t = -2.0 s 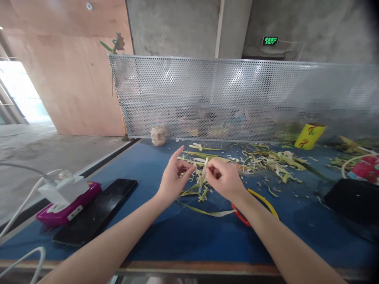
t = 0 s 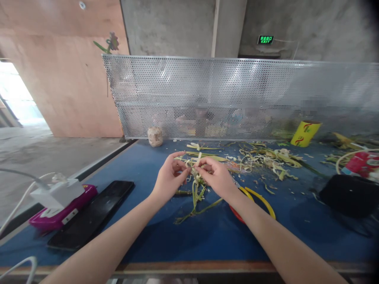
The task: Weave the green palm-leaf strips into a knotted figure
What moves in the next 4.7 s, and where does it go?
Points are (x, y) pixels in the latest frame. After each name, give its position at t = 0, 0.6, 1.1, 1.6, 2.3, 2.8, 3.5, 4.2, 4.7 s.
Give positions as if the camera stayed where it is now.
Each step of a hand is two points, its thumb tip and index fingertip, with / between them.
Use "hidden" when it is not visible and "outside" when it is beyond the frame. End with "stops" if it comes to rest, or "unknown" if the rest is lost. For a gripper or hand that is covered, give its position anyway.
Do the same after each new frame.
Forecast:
left hand: (193, 168)/(185, 154) (190, 167)/(182, 155) (190, 166)/(182, 152) (193, 173)/(185, 153) (195, 177)/(187, 153) (193, 178)/(188, 156) (197, 180)/(194, 160) (194, 179)/(188, 156) (195, 178)/(185, 154)
right hand: (196, 168)/(196, 169) (198, 164)/(199, 165) (193, 175)/(195, 171) (195, 173)/(198, 167) (198, 170)/(201, 166) (195, 176)/(197, 171) (198, 171)/(200, 167) (196, 179)/(194, 172) (196, 180)/(195, 172)

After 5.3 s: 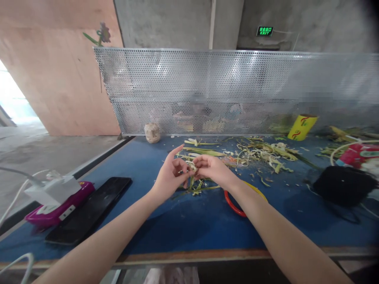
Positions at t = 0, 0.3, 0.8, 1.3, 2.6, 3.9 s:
green palm-leaf strip weaving: (193, 169) (192, 169) (191, 169) (193, 169) (201, 168) (187, 168)
left hand: (194, 172)/(184, 145) (193, 174)/(183, 148) (192, 172)/(182, 148) (194, 175)/(185, 147) (196, 187)/(198, 153) (183, 174)/(172, 151)
right hand: (194, 171)/(194, 164) (193, 169)/(193, 164) (192, 175)/(193, 167) (194, 174)/(195, 168) (200, 166)/(199, 168) (194, 169)/(185, 161)

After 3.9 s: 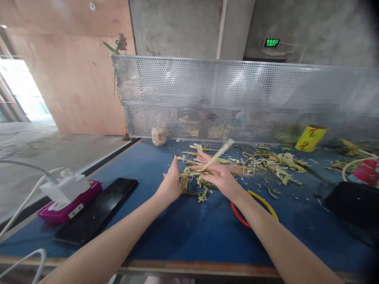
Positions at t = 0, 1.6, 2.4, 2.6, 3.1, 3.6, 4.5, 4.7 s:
left hand: (189, 179)/(179, 155) (189, 163)/(192, 173) (199, 179)/(197, 161) (194, 171)/(181, 147) (195, 176)/(174, 146) (201, 187)/(185, 148) (191, 176)/(192, 151) (191, 180)/(182, 152)
right hand: (202, 175)/(193, 167) (205, 160)/(191, 172) (200, 188)/(197, 150) (207, 175)/(198, 154) (206, 162)/(203, 158) (211, 161)/(211, 164) (191, 186)/(192, 155) (193, 185)/(193, 153)

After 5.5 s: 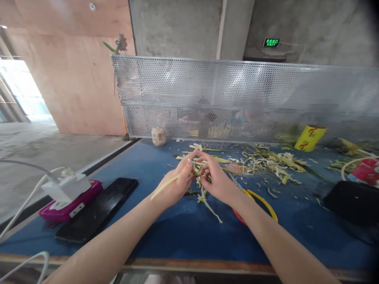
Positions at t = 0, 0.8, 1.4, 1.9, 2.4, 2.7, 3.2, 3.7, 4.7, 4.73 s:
green palm-leaf strip weaving: (197, 170) (206, 177) (207, 172) (204, 172) (205, 167) (205, 169) (203, 172) (203, 169) (205, 177) (205, 177)
left hand: (193, 177)/(197, 153) (210, 204)/(225, 198) (202, 185)/(208, 173) (203, 176)/(196, 159) (190, 165)/(190, 153) (188, 162)/(184, 151) (198, 171)/(195, 163) (197, 171)/(187, 154) (205, 184)/(195, 161) (205, 184)/(195, 161)
right hand: (203, 178)/(196, 152) (209, 162)/(206, 151) (213, 163)/(212, 148) (210, 169)/(210, 148) (219, 156)/(223, 147) (216, 156)/(223, 147) (209, 159)/(213, 149) (209, 163)/(215, 149) (208, 163)/(210, 151) (208, 163)/(210, 151)

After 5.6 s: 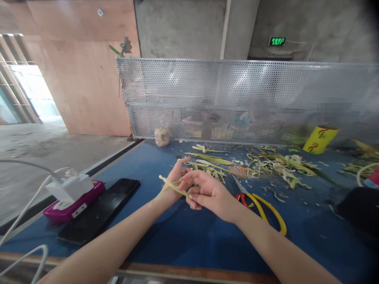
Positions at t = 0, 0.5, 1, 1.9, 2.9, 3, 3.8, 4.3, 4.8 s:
green palm-leaf strip weaving: (180, 187) (183, 181) (196, 175) (203, 172) (206, 172) (206, 172) (197, 171) (199, 173) (196, 175)
left hand: (194, 171)/(191, 160) (191, 169)/(182, 157) (199, 178)/(181, 148) (198, 175)/(176, 160) (193, 170)/(188, 163) (191, 168)/(186, 161) (193, 165)/(192, 164) (197, 173)/(189, 161) (196, 171)/(189, 157)
right hand: (189, 197)/(186, 184) (197, 195)/(189, 178) (197, 172)/(198, 179) (214, 159)/(214, 159) (225, 154)/(223, 157) (226, 154)/(223, 157) (198, 179)/(200, 179) (206, 179)/(200, 169) (199, 186)/(199, 193)

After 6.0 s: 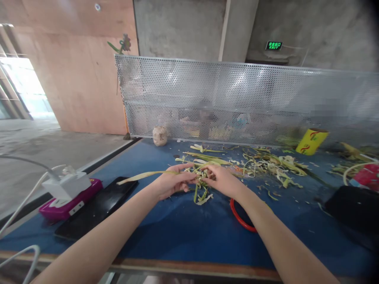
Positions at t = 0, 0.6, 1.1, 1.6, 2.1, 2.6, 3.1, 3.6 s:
green palm-leaf strip weaving: (200, 174) (194, 176) (195, 174) (196, 175) (194, 175) (193, 177) (199, 179) (204, 185)
left hand: (197, 175)/(194, 165) (192, 173)/(194, 167) (193, 175)/(195, 166) (192, 174)/(194, 165) (193, 176)/(194, 165) (192, 179)/(191, 166) (193, 187)/(197, 167) (194, 192)/(203, 175)
right hand: (201, 179)/(200, 172) (192, 190)/(196, 179) (197, 179)/(194, 172) (199, 180)/(197, 175) (197, 182)/(193, 177) (198, 179)/(193, 182) (202, 170)/(200, 177) (205, 170)/(203, 189)

